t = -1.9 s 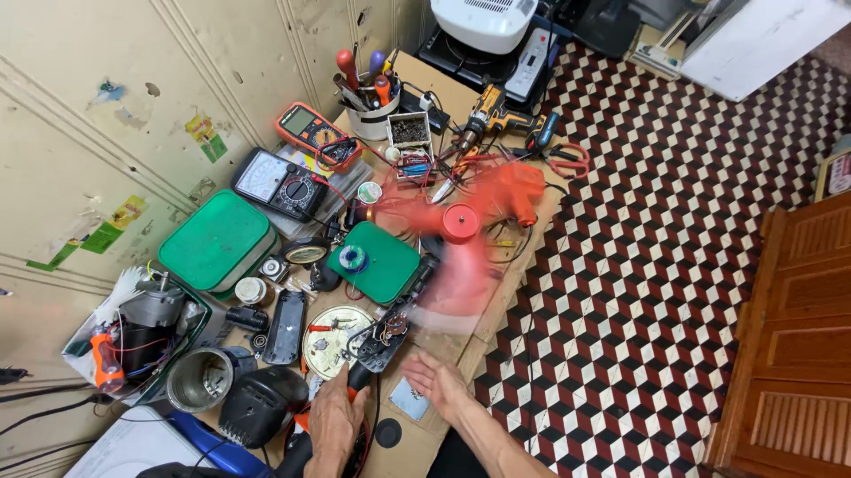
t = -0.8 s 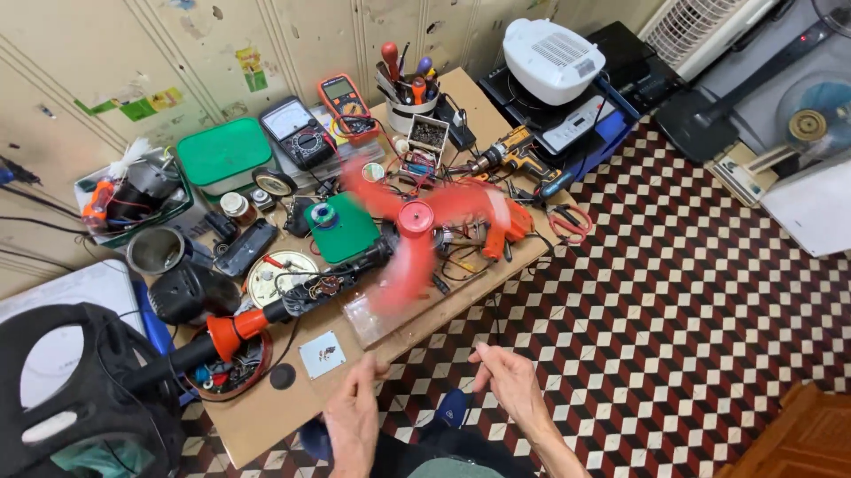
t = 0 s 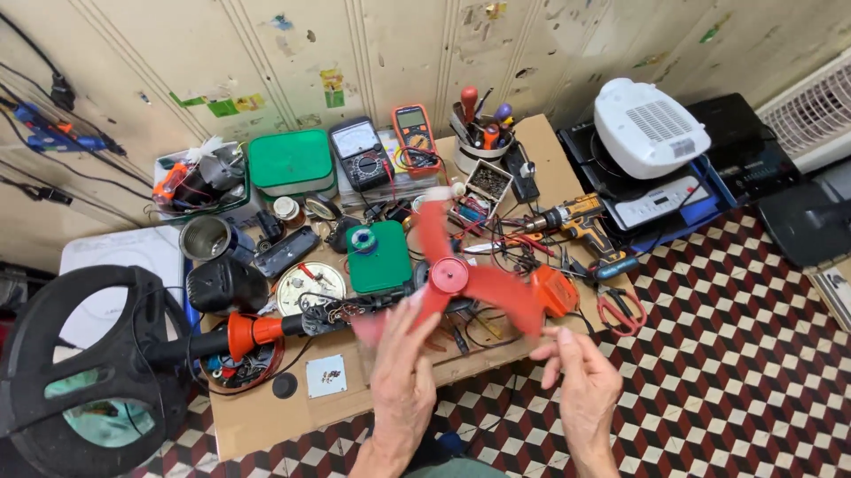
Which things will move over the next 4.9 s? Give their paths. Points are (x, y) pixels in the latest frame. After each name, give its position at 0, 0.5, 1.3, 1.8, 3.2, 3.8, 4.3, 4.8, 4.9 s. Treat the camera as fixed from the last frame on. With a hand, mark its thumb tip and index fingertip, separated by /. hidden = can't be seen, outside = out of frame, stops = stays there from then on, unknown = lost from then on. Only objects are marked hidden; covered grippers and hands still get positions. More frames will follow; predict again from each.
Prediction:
red three-blade fan propeller: (448, 276) (448, 276) (448, 276) (443, 267) (444, 273) (441, 273) (452, 233) (558, 204) (556, 204)
left hand: (414, 351)/(430, 314) (334, 277)/(290, 261) (414, 331)/(371, 331) (449, 309)/(438, 300) (447, 271)/(432, 277) (442, 271)/(428, 279) (434, 255)/(422, 249) (447, 267)/(436, 257) (446, 265)/(438, 259)
right hand: (566, 335)/(545, 332) (544, 234)/(548, 214) (474, 252)/(461, 233) (450, 284)/(440, 248) (457, 266)/(451, 262) (453, 266)/(448, 261) (469, 226)/(462, 219) (570, 203)/(571, 202) (566, 202)/(568, 204)

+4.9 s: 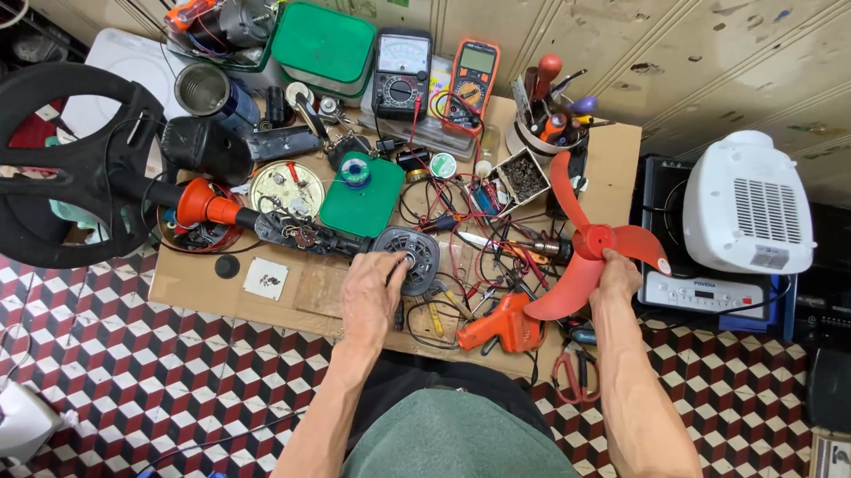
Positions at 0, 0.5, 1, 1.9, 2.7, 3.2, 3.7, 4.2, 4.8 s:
dark gray oblong cover plate: (283, 142) (283, 142) (283, 142) (295, 136) (296, 143) (308, 144) (296, 135) (291, 141) (291, 141)
left hand: (405, 266)/(401, 254) (403, 260)/(400, 250) (400, 255)/(397, 247) (305, 141)/(297, 125) (293, 151)/(288, 140) (293, 143)/(279, 123) (286, 142)/(287, 124) (345, 134)/(349, 123) (349, 137)/(354, 125)
right hand: (607, 246)/(608, 248) (604, 255)/(605, 254) (594, 268)/(605, 261) (407, 210)/(420, 206) (424, 204)/(439, 201) (422, 212)/(437, 210) (433, 230)/(448, 223) (442, 255)/(457, 247) (485, 275)/(495, 267)

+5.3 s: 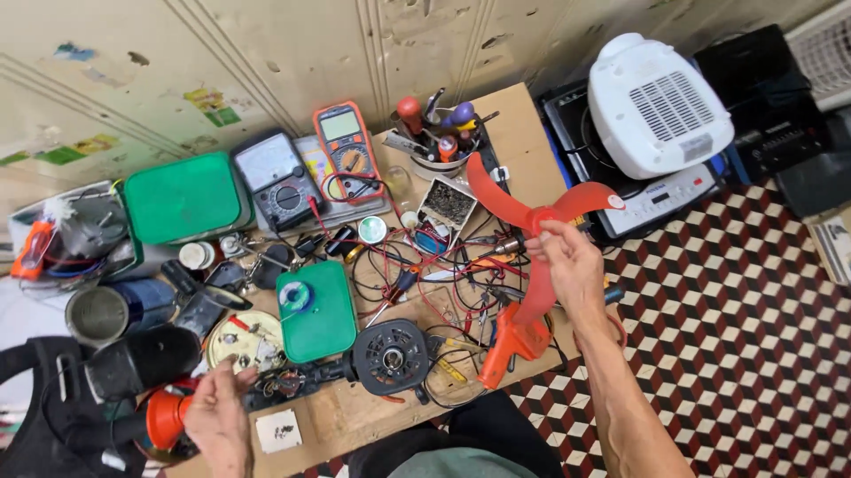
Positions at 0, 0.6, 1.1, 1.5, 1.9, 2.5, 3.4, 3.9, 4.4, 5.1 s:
round black knob cap: (240, 440) (240, 440) (240, 440) (240, 440) (240, 440) (234, 447) (207, 440) (201, 452) (203, 452) (234, 454)
left hand: (224, 371)/(232, 362) (314, 372)/(326, 362) (310, 364)/(316, 352) (291, 398)/(288, 383) (317, 440)/(338, 436) (243, 459)/(217, 463) outside/(163, 461) outside/(170, 468) outside/(164, 467) (229, 467)/(209, 453)
right hand: (543, 237)/(537, 228) (439, 252)/(449, 232) (448, 250)/(450, 231) (461, 235)/(464, 212) (487, 281)/(491, 307) (366, 395)/(365, 373) outside/(204, 454) outside outside outside/(204, 459)

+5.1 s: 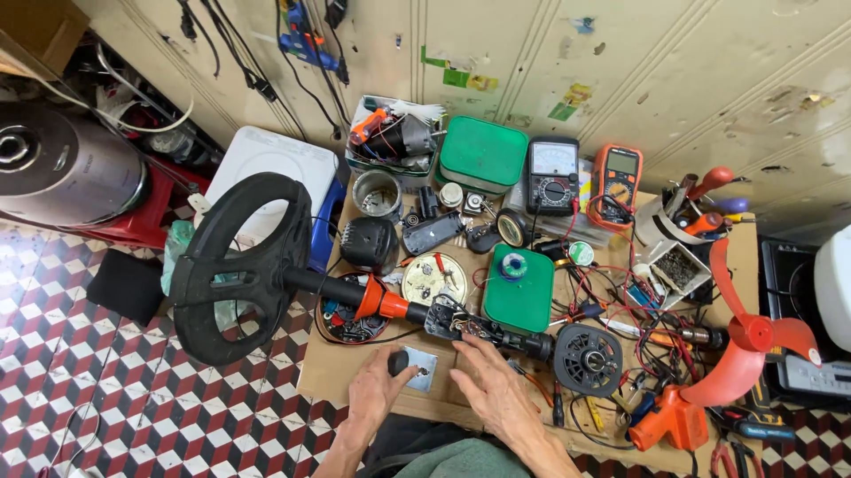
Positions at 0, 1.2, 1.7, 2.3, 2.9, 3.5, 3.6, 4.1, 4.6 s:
black plastic motor housing: (368, 244) (371, 239) (380, 242) (394, 218) (504, 110) (485, 119) stops
helping-hands magnifier stand: (513, 228) (513, 228) (513, 228) (513, 228) (513, 228) (504, 234) (494, 239) (476, 232) (505, 231)
left hand: (415, 367)/(396, 346) (390, 246)/(344, 209) (399, 247)/(362, 208) (405, 216)/(361, 159) (541, 124)/(512, 68) (544, 249)/(517, 203) (534, 251)/(506, 212) (512, 236)/(485, 206) (542, 242)/(514, 205)
right hand: (456, 374)/(457, 342) (469, 354)/(479, 325) (454, 335)/(462, 309) (472, 330)/(482, 306) (555, 370)/(561, 344) (681, 328)/(678, 314) (677, 321)/(672, 307) (706, 321)/(702, 312) (702, 331)/(692, 327)

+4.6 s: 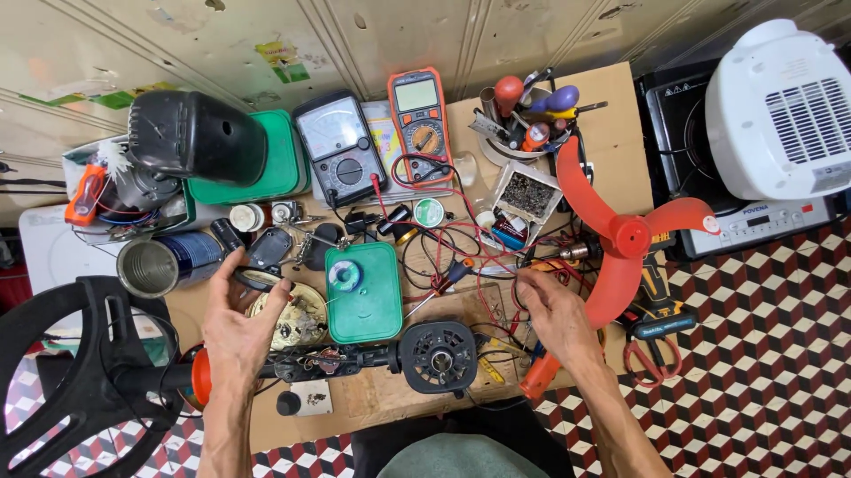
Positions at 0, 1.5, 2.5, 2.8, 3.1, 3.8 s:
red three-blade fan propeller: (629, 236) (788, 269) (592, 263) (579, 247) (584, 295) (586, 286)
helping-hands magnifier stand: (258, 279) (252, 303) stops
left hand: (288, 287)/(240, 254) (289, 309)/(237, 272) (313, 463)/(300, 444) (357, 451)/(350, 431) (357, 467)/(367, 447) (254, 344)/(246, 325)
right hand: (520, 286)/(521, 272) (701, 336)/(755, 327) (589, 330)/(628, 294) (575, 310)/(619, 271) (565, 340)/(575, 316) (393, 380)/(412, 325)

